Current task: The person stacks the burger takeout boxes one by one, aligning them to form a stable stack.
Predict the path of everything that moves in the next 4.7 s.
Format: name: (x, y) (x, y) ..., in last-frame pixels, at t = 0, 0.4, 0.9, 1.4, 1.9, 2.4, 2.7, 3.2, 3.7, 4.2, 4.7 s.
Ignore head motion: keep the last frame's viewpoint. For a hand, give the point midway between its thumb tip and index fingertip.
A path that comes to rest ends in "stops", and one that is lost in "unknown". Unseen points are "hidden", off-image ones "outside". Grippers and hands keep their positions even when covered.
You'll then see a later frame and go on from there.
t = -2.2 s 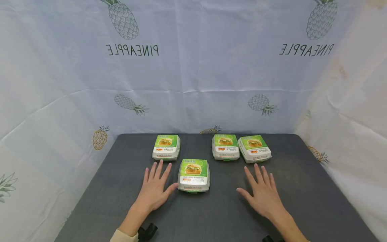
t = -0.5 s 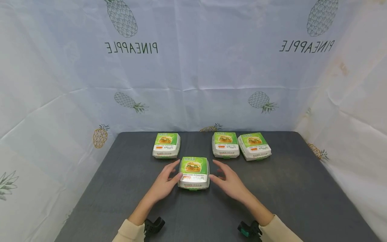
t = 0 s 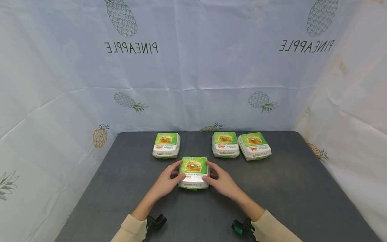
green and white burger box: (194, 173) (197, 173) (207, 176) (213, 182) stops
left hand: (183, 169) (186, 170) (196, 173) (203, 178) stops
right hand: (204, 171) (206, 171) (217, 174) (224, 178) (228, 175) (243, 161) (252, 152) (263, 142) (266, 141) (265, 144) (267, 145)

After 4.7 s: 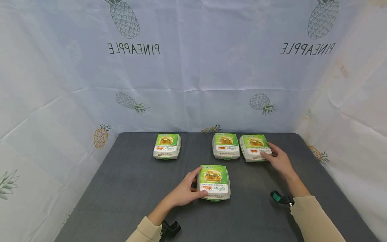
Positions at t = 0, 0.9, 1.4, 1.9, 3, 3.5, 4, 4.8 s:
green and white burger box: (256, 148) (251, 149) (241, 156) (230, 163) (226, 167) (219, 167) (217, 172) (215, 174)
left hand: (204, 180) (204, 181) (205, 180) (205, 180) (213, 172) (207, 167) (204, 171) (203, 172)
right hand: (267, 147) (266, 149) (256, 155) (243, 163) (238, 166) (233, 169) (229, 173) (232, 174)

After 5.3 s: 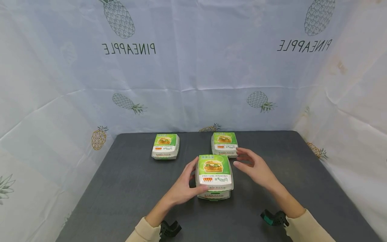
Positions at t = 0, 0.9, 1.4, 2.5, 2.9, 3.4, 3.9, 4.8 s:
green and white burger box: (225, 145) (225, 145) (225, 144) (229, 139) (232, 134) (234, 131) (233, 133) (228, 148)
right hand: (237, 157) (234, 142) (232, 144) (237, 139) (241, 134) (243, 131) (245, 134) (240, 148)

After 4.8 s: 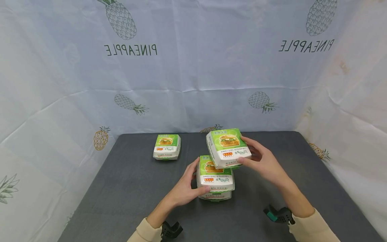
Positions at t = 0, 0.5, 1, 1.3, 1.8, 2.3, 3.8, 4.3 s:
green and white burger box: (229, 149) (226, 152) (224, 153) (224, 153) (222, 151) (219, 152) (217, 161) (218, 161)
left hand: (204, 173) (204, 173) (202, 169) (204, 162) (212, 158) (206, 155) (203, 164) (203, 164)
right hand: (241, 149) (238, 153) (236, 154) (236, 154) (234, 153) (235, 154) (233, 163) (233, 162)

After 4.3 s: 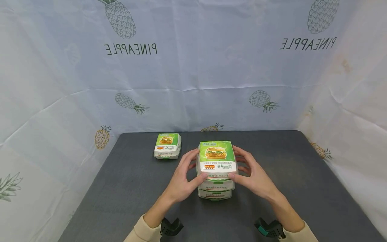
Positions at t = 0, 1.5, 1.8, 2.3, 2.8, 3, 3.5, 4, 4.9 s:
green and white burger box: (167, 146) (167, 146) (167, 146) (167, 146) (169, 145) (169, 145) (168, 142) (170, 138) (178, 130)
left hand: (203, 163) (174, 150) (165, 143) (161, 143) (162, 145) (162, 146) (161, 143) (163, 138) (169, 131)

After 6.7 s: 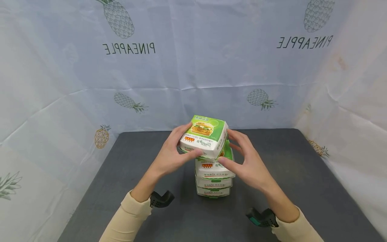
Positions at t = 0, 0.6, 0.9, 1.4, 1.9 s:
green and white burger box: (204, 136) (207, 137) (211, 138) (214, 142) (214, 143)
left hand: (196, 137) (196, 139) (196, 142) (200, 146) (200, 146)

